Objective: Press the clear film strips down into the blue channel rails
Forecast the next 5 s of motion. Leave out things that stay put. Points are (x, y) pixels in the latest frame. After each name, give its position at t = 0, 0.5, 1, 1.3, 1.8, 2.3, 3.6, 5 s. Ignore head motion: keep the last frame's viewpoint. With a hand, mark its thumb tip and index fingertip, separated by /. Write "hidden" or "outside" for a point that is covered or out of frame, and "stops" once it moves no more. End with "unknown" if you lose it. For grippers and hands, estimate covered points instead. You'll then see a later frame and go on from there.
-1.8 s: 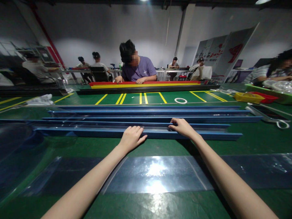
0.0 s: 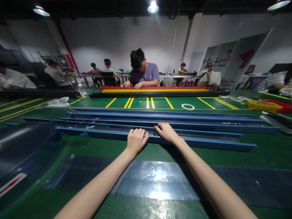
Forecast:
blue channel rail: (145, 135) (147, 136) (157, 136) (160, 137) stops
clear film strip: (141, 131) (143, 132) (151, 133) (154, 133) stops
left hand: (147, 133)/(145, 136) (147, 133)/(145, 136) (149, 135)/(146, 137) (151, 136)/(149, 137) (154, 138)/(149, 137) (153, 138)/(148, 138) (155, 140)/(148, 139) (155, 140)/(149, 137)
right hand: (155, 126)/(157, 132) (156, 127)/(159, 132) (171, 128)/(173, 134) (178, 129)/(180, 135) (176, 133)/(183, 134) (175, 133)/(183, 134) (175, 133)/(182, 133) (175, 131)/(180, 132)

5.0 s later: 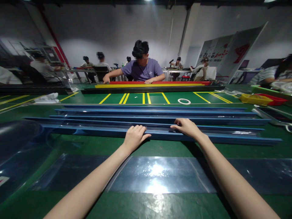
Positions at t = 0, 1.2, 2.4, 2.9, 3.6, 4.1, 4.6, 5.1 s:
blue channel rail: (157, 133) (159, 132) (166, 132) stops
clear film strip: (152, 129) (154, 129) (159, 128) stops
right hand: (171, 126)/(176, 127) (163, 136)/(163, 134) (183, 136)/(182, 135) (172, 136)/(173, 134) stops

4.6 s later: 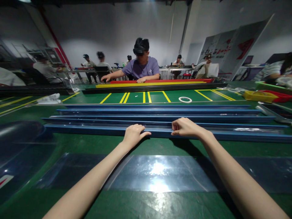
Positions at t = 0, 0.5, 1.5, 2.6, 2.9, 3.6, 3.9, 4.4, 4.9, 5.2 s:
blue channel rail: (168, 131) (168, 131) (168, 131) (168, 131) (168, 131) (175, 132) stops
clear film strip: (161, 127) (161, 127) (161, 127) (161, 127) (161, 127) (167, 127) stops
left hand: (151, 133)/(143, 133) (151, 133)/(143, 133) (151, 133)/(146, 129) (151, 133)/(146, 130) (149, 132)/(146, 130) (150, 133)/(147, 129) (150, 134)/(147, 129) (150, 133)/(145, 131) stops
right hand: (173, 134)/(175, 133) (172, 134)/(175, 133) (172, 134)/(173, 133) (162, 131)/(164, 125) (160, 133)/(161, 123) (178, 133)/(177, 123) (183, 132)/(181, 123) (173, 133)/(172, 121) (167, 133)/(166, 122) (167, 134)/(166, 122)

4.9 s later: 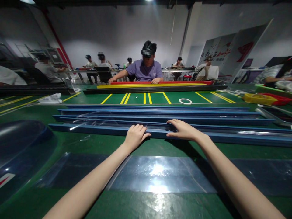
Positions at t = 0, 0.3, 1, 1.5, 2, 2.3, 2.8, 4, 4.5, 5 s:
blue channel rail: (177, 132) (177, 132) (177, 132) (177, 132) (177, 133) (177, 133) (177, 133) (192, 133) stops
clear film strip: (169, 128) (169, 128) (170, 128) (170, 128) (169, 128) (169, 128) (170, 128) (177, 128) stops
right hand: (167, 135)/(166, 123) (167, 135)/(166, 123) (167, 135)/(166, 123) (167, 135)/(165, 123) (167, 135)/(165, 123) (167, 135)/(165, 123) (167, 135)/(166, 123) (183, 135)/(179, 124) (177, 132)/(174, 123) (164, 135)/(162, 121)

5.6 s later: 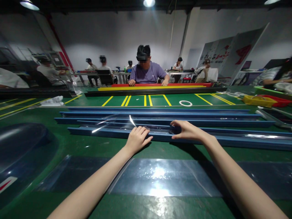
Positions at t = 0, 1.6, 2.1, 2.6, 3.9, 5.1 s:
left hand: (152, 137)/(149, 133) (152, 136)/(149, 134) (110, 118)/(110, 115) unknown

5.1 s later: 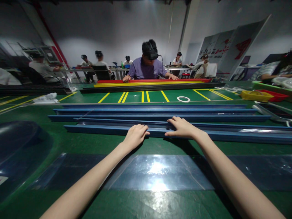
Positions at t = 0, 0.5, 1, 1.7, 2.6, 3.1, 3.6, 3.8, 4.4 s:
blue channel rail: (199, 131) (199, 132) (208, 132) stops
clear film strip: (182, 127) (182, 127) (190, 128) stops

